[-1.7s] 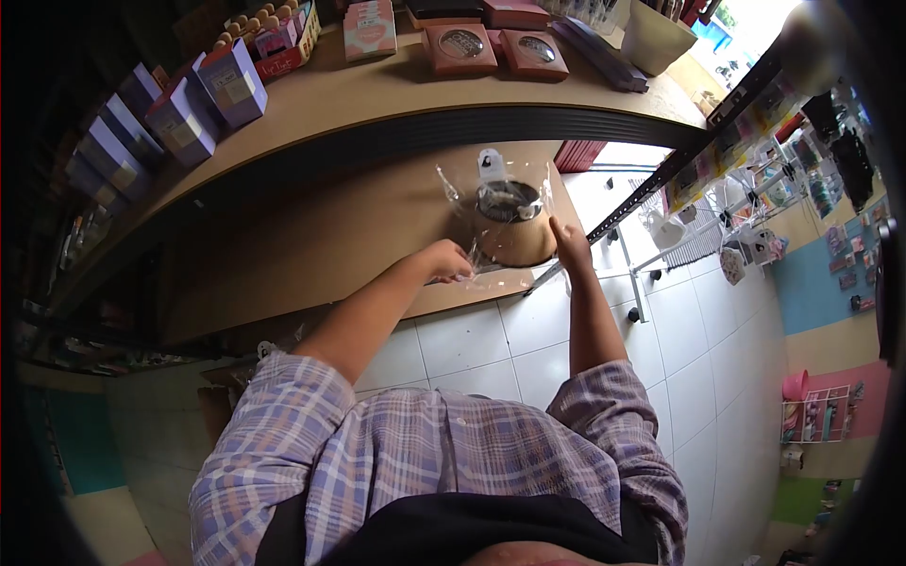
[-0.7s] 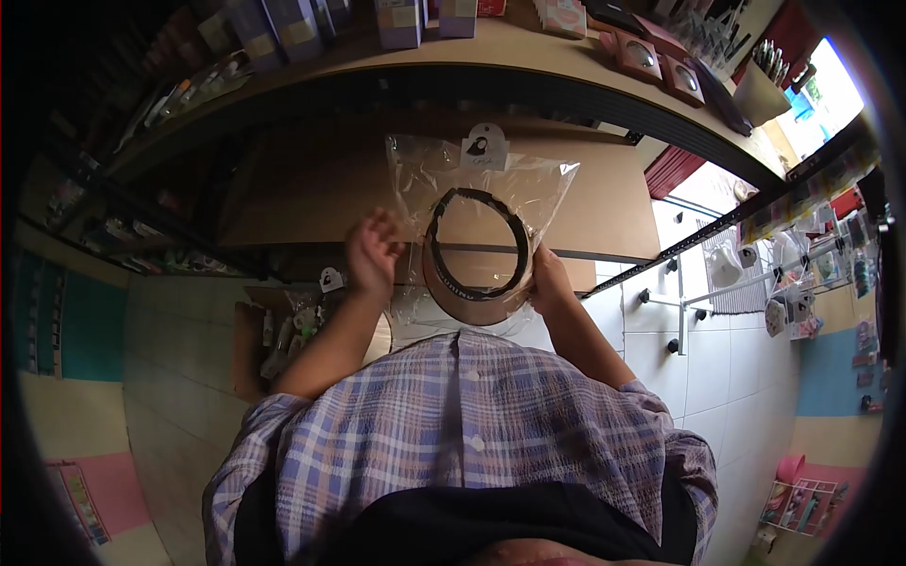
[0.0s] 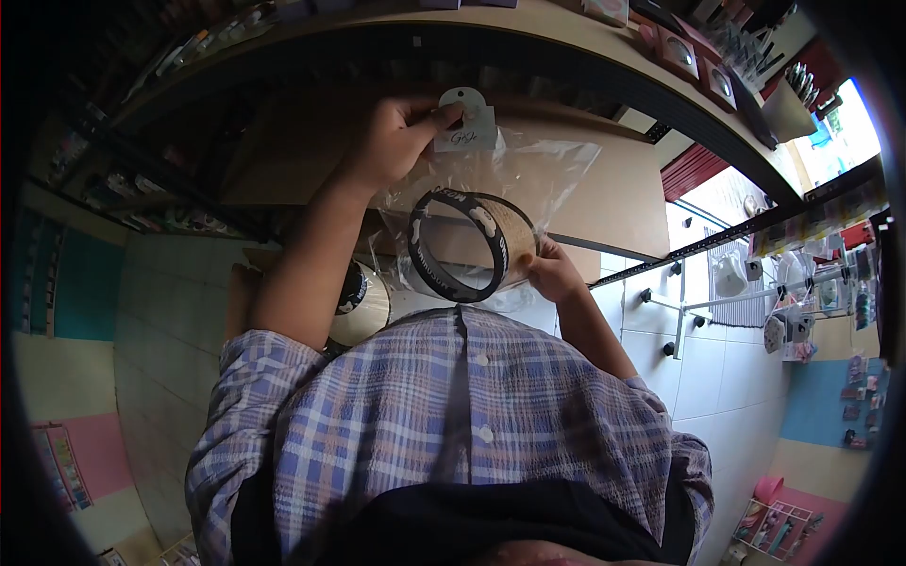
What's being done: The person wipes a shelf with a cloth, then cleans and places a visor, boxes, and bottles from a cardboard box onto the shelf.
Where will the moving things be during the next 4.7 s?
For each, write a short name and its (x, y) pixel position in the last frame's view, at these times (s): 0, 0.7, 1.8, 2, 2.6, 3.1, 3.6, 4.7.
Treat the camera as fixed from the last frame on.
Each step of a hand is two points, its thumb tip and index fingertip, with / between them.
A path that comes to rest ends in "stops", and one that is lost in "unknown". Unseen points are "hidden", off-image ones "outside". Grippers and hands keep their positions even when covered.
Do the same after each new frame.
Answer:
tan visor in clear plastic bag: (474, 238) (465, 225) (452, 210) (427, 209) (419, 187) (493, 176) (471, 241) (518, 240)
grey cleaning cloth: hidden hidden (303, 378) (283, 360) (453, 228) (481, 248) (449, 190) (496, 203)
left hand: (455, 111)/(459, 118) (402, 200)/(424, 202) (327, 389)/(319, 376) (277, 361)/(284, 360) (437, 242)/(450, 210) (450, 270)/(496, 256) (414, 211)/(451, 200) (478, 217)/(492, 188)
right hand: (538, 240)/(513, 237) (525, 231)/(493, 229) (505, 214)/(476, 219) (483, 205)/(458, 209) (470, 219)/(448, 211) (536, 209)/(515, 197) (515, 224)/(496, 224) (544, 237)/(527, 227)

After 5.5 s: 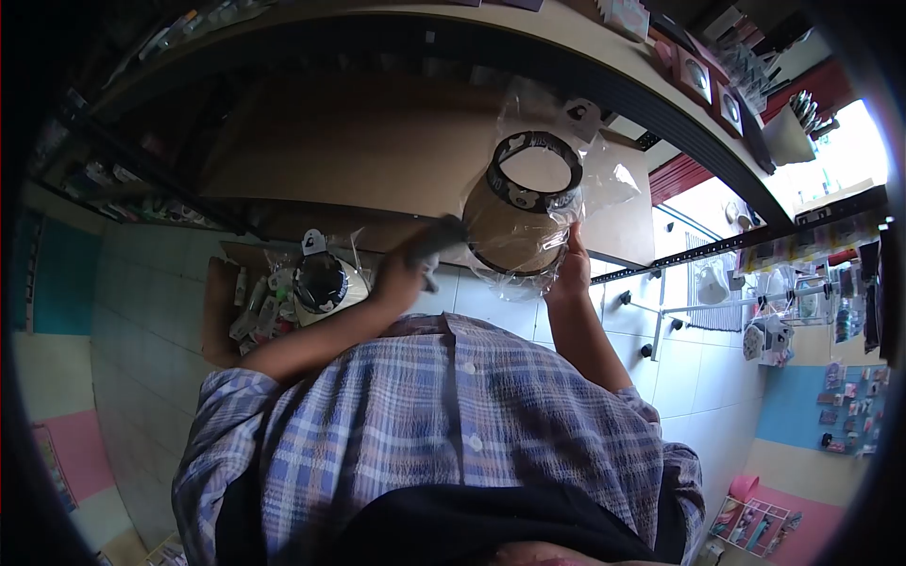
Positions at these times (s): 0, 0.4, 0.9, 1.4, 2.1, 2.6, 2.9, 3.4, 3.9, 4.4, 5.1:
tan visor in clear plastic bag: (527, 200) (516, 200) (491, 219) (509, 189) (528, 205) (498, 224) (492, 231) (499, 241) (507, 249) (500, 257) (511, 281)
grey cleaning cloth: (436, 241) (393, 193) (405, 136) (508, 250) (460, 226) (415, 195) (413, 190) (423, 187) (405, 191) (394, 198) (392, 246)
left hand: (421, 261)/(432, 229) (394, 206)/(400, 184) (398, 178)/(416, 138) (498, 265)/(528, 238) (434, 253)/(459, 232) (429, 198)/(437, 187) (440, 193)/(441, 191) (457, 205)/(456, 192) (435, 225)/(432, 190) (403, 194)/(403, 183) (410, 251)/(410, 236)
right hand: (575, 225)/(546, 208) (570, 224)/(540, 209) (550, 230)/(518, 221) (548, 226)/(525, 212) (581, 227)/(553, 212) (564, 218)/(545, 200) (558, 231)/(550, 200) (553, 235)/(548, 204) (617, 229)/(616, 208) (630, 228)/(617, 220) (654, 241)/(647, 236)

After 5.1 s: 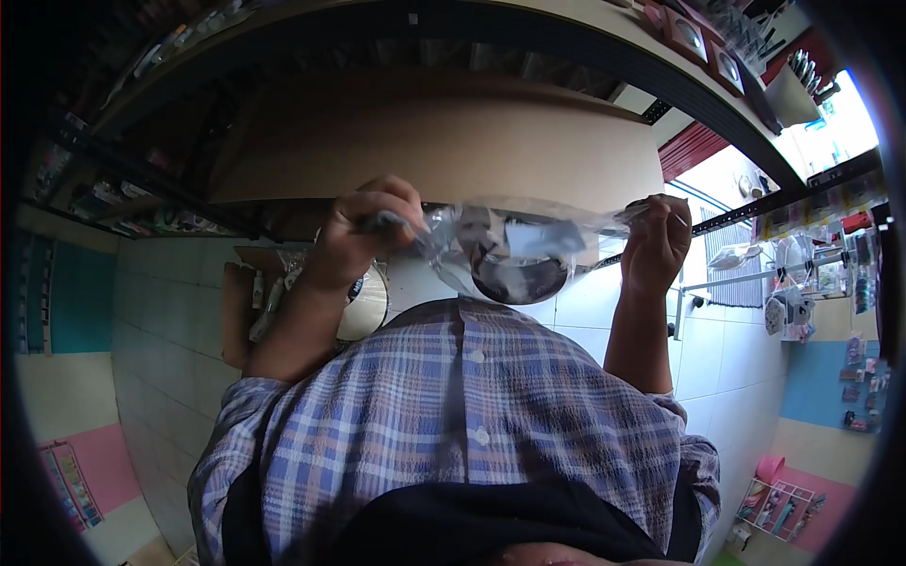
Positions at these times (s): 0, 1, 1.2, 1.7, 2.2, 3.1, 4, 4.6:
tan visor in clear plastic bag: (515, 255) (509, 239) (520, 221) (491, 223) (515, 203) (486, 218) (471, 220) (481, 214)
grey cleaning cloth: (391, 226) (418, 180) (394, 154) (367, 168) (515, 231) (445, 196) (405, 151) (476, 150)
left hand: (409, 230)/(407, 215) (406, 126)/(423, 123) (380, 94)/(402, 103) (347, 129)/(360, 132) (492, 252)/(522, 223) (478, 204)/(467, 196) (415, 164)/(404, 141) (458, 188)/(470, 142)
right hand: (663, 205)/(654, 201) (546, 213)/(504, 207) (560, 204)/(498, 203) (552, 192)/(490, 172) (554, 197)/(490, 185) (531, 173)/(494, 185) (521, 224)/(508, 202) (494, 246)/(498, 202)

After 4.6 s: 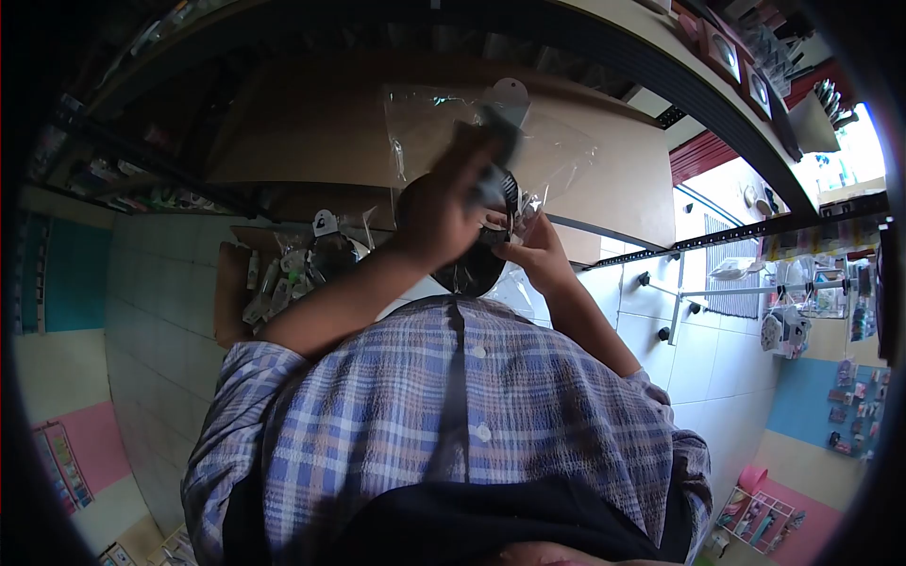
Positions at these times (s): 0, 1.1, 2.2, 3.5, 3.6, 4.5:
tan visor in clear plastic bag: (490, 212) (521, 208) (514, 210) (440, 196) (461, 204) (505, 143)
grey cleaning cloth: (493, 149) (421, 182) (384, 226) (514, 204) (534, 217) (382, 209)
left hand: (469, 186)/(487, 140) (398, 220)/(415, 189) (377, 242)/(394, 219) (486, 237)/(525, 210) (501, 269)/(542, 257) (362, 205)/(366, 200)
right hand: (501, 247)/(508, 201) (568, 225)/(569, 195) (556, 229)/(562, 195) (482, 237)/(484, 208) (503, 220)/(501, 192) (574, 182)/(568, 153)

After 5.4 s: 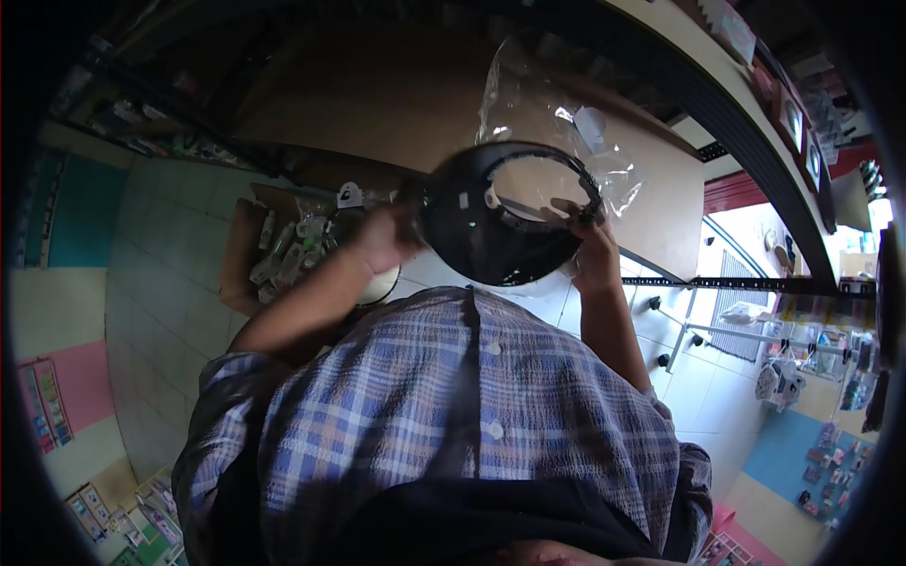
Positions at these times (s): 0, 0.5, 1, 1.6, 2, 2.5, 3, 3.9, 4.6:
tan visor in clear plastic bag: (510, 207) (571, 226) (549, 208) (542, 219) (532, 218) (533, 226) (534, 209) (564, 223) (557, 235)
grey cleaning cloth: (409, 209) (295, 193) (340, 125) stops
left hand: (404, 197)/(423, 197) (299, 198)/(296, 193) (430, 137)/(411, 108) (510, 186)/(525, 155) (485, 173)/(484, 149) (474, 186)/(491, 183) (465, 182)/(477, 175) (518, 199)/(523, 174) (504, 205)/(513, 188)
right hand: (580, 223)/(576, 191) (615, 241)/(624, 212) (580, 220)/(602, 186) (622, 226)/(626, 207) (579, 248)/(575, 220) (594, 256)/(575, 240) (583, 266)/(573, 242) (625, 238)/(614, 203) (637, 237)/(599, 221)

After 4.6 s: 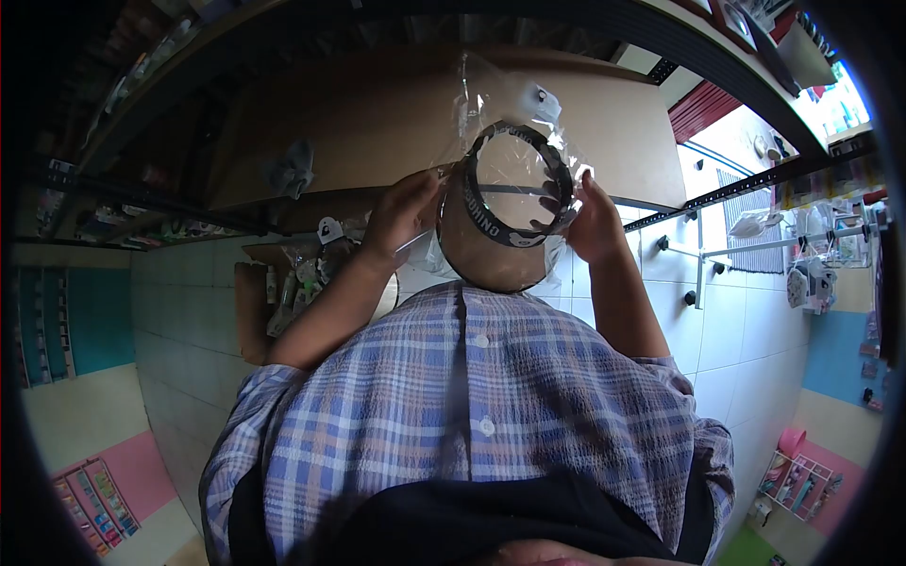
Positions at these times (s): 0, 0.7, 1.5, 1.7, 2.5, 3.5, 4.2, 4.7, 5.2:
tan visor in clear plastic bag: (507, 200) (493, 165) (470, 180) (482, 176) (493, 197) (508, 160) (503, 148) (510, 162) (483, 171)
left hand: (440, 188)/(449, 170) (409, 153)/(427, 145) (412, 129)/(429, 110) (420, 135)/(433, 110) (447, 161)/(466, 161) (432, 205)/(453, 193) (413, 175)/(436, 162) (371, 156)/(435, 148) (396, 177)/(423, 166)
right hand: (588, 173)/(550, 173) (647, 144)/(572, 137) (686, 165)/(568, 109) (595, 179)/(554, 134) (594, 168)/(545, 155) (588, 172)/(570, 148) (579, 184)/(552, 175) (555, 249)/(556, 177) (553, 240)/(548, 206)

